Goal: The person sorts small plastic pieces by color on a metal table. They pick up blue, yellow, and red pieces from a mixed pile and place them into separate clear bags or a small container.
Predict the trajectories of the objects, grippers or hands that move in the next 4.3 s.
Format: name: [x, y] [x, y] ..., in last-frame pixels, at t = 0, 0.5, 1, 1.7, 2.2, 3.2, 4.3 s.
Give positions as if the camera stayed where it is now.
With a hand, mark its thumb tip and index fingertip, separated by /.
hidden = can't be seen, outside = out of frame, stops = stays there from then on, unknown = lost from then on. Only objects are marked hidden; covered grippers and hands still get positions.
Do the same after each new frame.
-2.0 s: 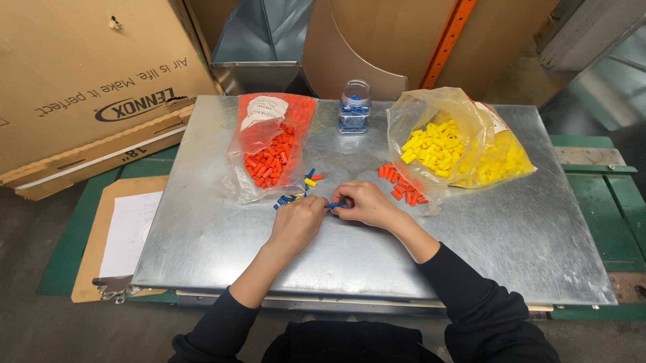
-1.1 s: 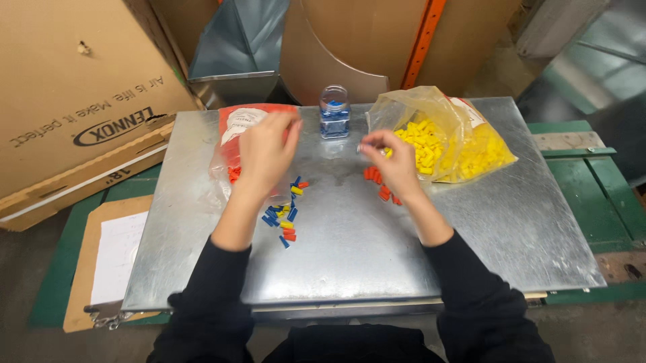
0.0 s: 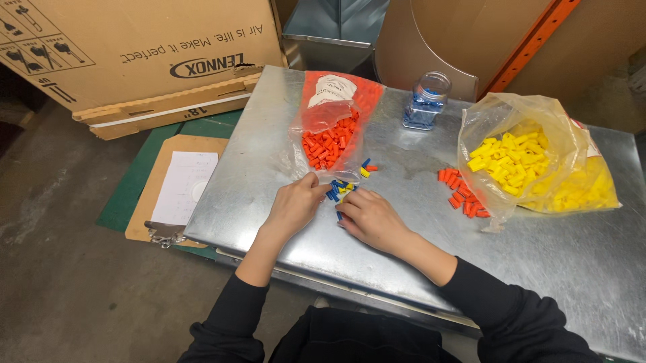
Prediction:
blue wire nut: [339, 216] [343, 218] [432, 85] hidden hidden hidden hidden
left hand: [320, 197]/[327, 189] [326, 206]/[325, 200] [341, 187]/[343, 182] [448, 91]/[452, 84] [422, 141]/[425, 140] [383, 202]/[390, 193] [380, 160]/[387, 145]
right hand: [343, 220]/[340, 210] [349, 221]/[349, 217] [439, 83]/[441, 80] [461, 213]/[460, 204] [448, 212]/[447, 205] [429, 156]/[431, 153] [450, 184]/[451, 175]

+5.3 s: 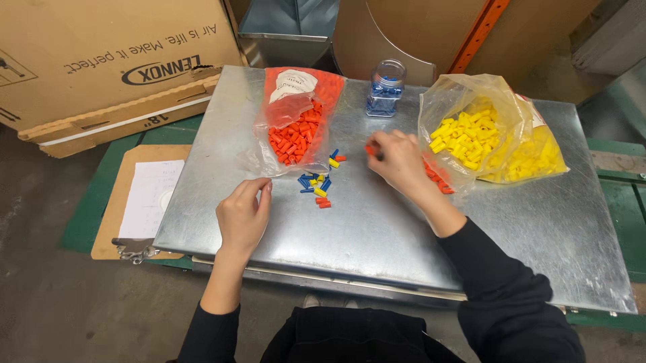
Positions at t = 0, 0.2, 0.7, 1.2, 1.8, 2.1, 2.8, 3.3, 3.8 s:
red wire nut: [371, 150] [324, 116] hidden hidden hidden hidden hidden hidden hidden
red wire nut: [325, 206] [325, 206] [325, 206] [325, 206] [338, 213] [339, 208] [325, 121] hidden hidden
left hand: [267, 188]/[270, 183] [259, 197]/[262, 191] [304, 211]/[310, 199] [331, 210]/[332, 200] [327, 210]/[322, 200] [304, 138]/[297, 134] [280, 173]/[281, 171] [299, 204]/[305, 195] [321, 201]/[323, 194]
right hand: [372, 157]/[370, 146] [325, 124]/[324, 111] [364, 124]/[362, 118] [385, 197]/[380, 189] [346, 217]/[346, 212] [346, 213]/[346, 206] [327, 128]/[331, 124] [356, 122]/[354, 121] [360, 196]/[356, 190]

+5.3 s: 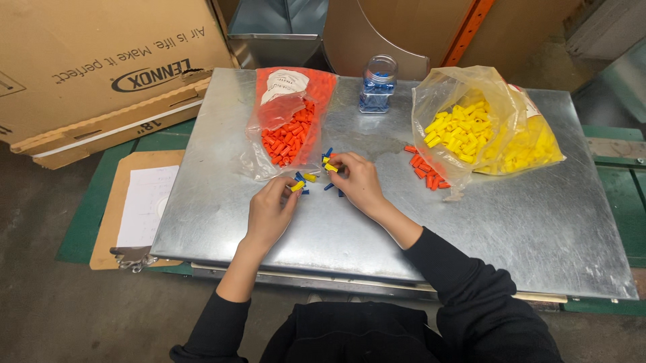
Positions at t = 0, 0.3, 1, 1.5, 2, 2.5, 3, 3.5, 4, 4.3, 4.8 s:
yellow wire nut: [298, 186] [355, 161] [465, 141] hidden hidden hidden hidden hidden hidden hidden hidden
yellow wire nut: [331, 167] [389, 172] [492, 184] [462, 138] hidden hidden hidden hidden hidden hidden hidden
left hand: [297, 193]/[296, 185] [353, 168]/[358, 157] [479, 145]/[485, 141] [464, 140]/[465, 134] [442, 142]/[449, 137] [313, 186]/[317, 181] [307, 191]/[312, 188] [308, 197]/[312, 195] [382, 166]/[384, 155] [325, 205]/[326, 195] [298, 183]/[294, 168]
right hand: [331, 174]/[330, 163] [389, 179]/[390, 166] [505, 186]/[493, 178] [528, 195]/[534, 189] [475, 199]/[480, 191] [349, 161]/[344, 155] [340, 151]/[342, 144] [324, 131]/[322, 125] [409, 227]/[405, 224] [371, 188]/[369, 177] [322, 150]/[318, 151]

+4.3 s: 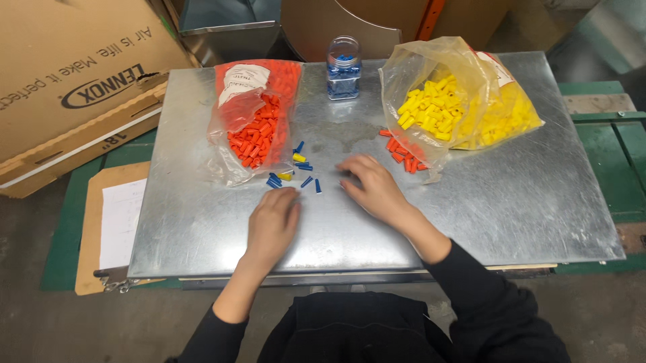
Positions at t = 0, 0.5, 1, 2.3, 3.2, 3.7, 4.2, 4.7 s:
yellow wire nut: [299, 157] [299, 157] hidden [341, 167] hidden hidden hidden hidden
yellow wire nut: [285, 176] [285, 176] [285, 176] [285, 176] [285, 176] [340, 184] [353, 141] [436, 86]
blue wire nut: hidden hidden hidden hidden hidden [341, 195] [345, 202] [360, 181]
left hand: [296, 206]/[297, 194] [267, 185]/[261, 169] [284, 183]/[281, 172] [300, 187]/[303, 173] [334, 187]/[336, 181] [334, 189]/[338, 180] [351, 148]/[353, 138] [436, 89]/[436, 83]
right hand: [343, 182]/[339, 169] [290, 146]/[287, 147] [290, 162]/[292, 160] [342, 171]/[342, 166] [369, 194]/[363, 188] [352, 197]/[350, 189] [351, 201]/[351, 198] [364, 181]/[364, 178]

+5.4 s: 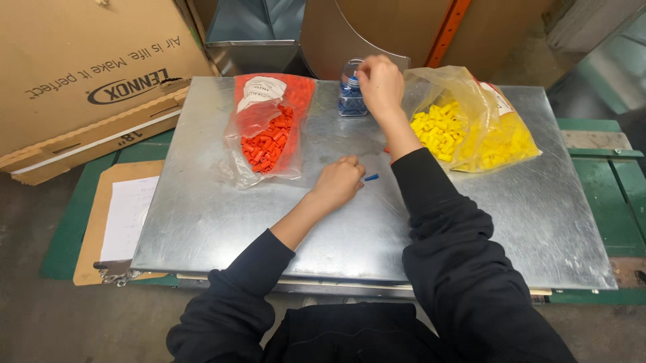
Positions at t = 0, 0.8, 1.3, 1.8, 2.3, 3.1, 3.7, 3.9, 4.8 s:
blue wire nut: hidden [356, 175] [361, 72] hidden hidden hidden hidden hidden hidden
blue wire nut: [371, 177] [371, 180] [373, 151] [367, 62] hidden hidden hidden hidden hidden
blue wire nut: hidden hidden hidden hidden hidden [340, 98] [366, 70] hidden hidden
blue wire nut: hidden hidden hidden hidden hidden [338, 172] [363, 124] [380, 99] [358, 67]
left hand: [360, 185]/[357, 177] [349, 178]/[349, 174] [356, 68]/[356, 60] [329, 152]/[332, 151] [329, 173]/[332, 168] [342, 106]/[344, 97] [366, 71]/[366, 66] [364, 69]/[365, 62] [295, 154]/[298, 149]
right hand: [361, 72]/[360, 74] [376, 184]/[374, 180] [377, 155]/[375, 148] [370, 66]/[372, 60] [359, 103]/[357, 98] [340, 173]/[340, 167] [366, 126]/[364, 117] [382, 102]/[379, 92] [362, 69]/[362, 63]

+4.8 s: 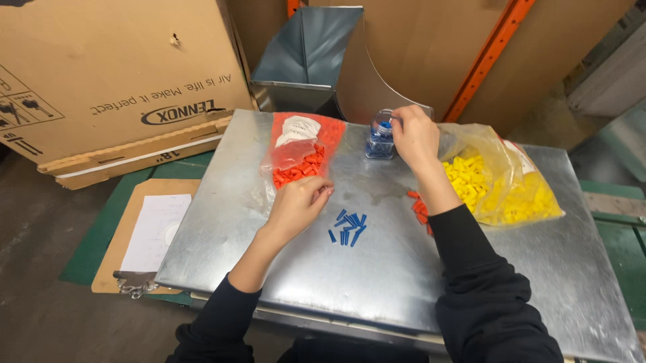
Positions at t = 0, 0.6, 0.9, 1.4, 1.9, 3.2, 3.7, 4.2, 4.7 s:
blue wire nut: hidden [366, 222] [371, 216] [394, 116] hidden hidden hidden hidden hidden
blue wire nut: [332, 236] [331, 238] [331, 240] [347, 203] [364, 163] hidden hidden hidden hidden
blue wire nut: hidden hidden hidden hidden hidden [382, 200] [391, 117] hidden hidden
blue wire nut: hidden hidden hidden hidden hidden hidden hidden [347, 239] [355, 256]
left hand: [328, 193]/[332, 188] [337, 252]/[340, 241] [332, 251]/[335, 237] [335, 247]/[334, 242] [370, 170]/[369, 164] [349, 203]/[352, 197] [341, 246]/[339, 233] [341, 245]/[338, 240] [354, 260]/[354, 255]
right hand: [395, 122]/[395, 116] [372, 228]/[368, 220] [375, 218]/[376, 214] [396, 118]/[397, 110] [386, 123]/[388, 120] [384, 201]/[384, 195] [396, 119]/[396, 113] [359, 211]/[357, 204] [366, 214]/[363, 207]

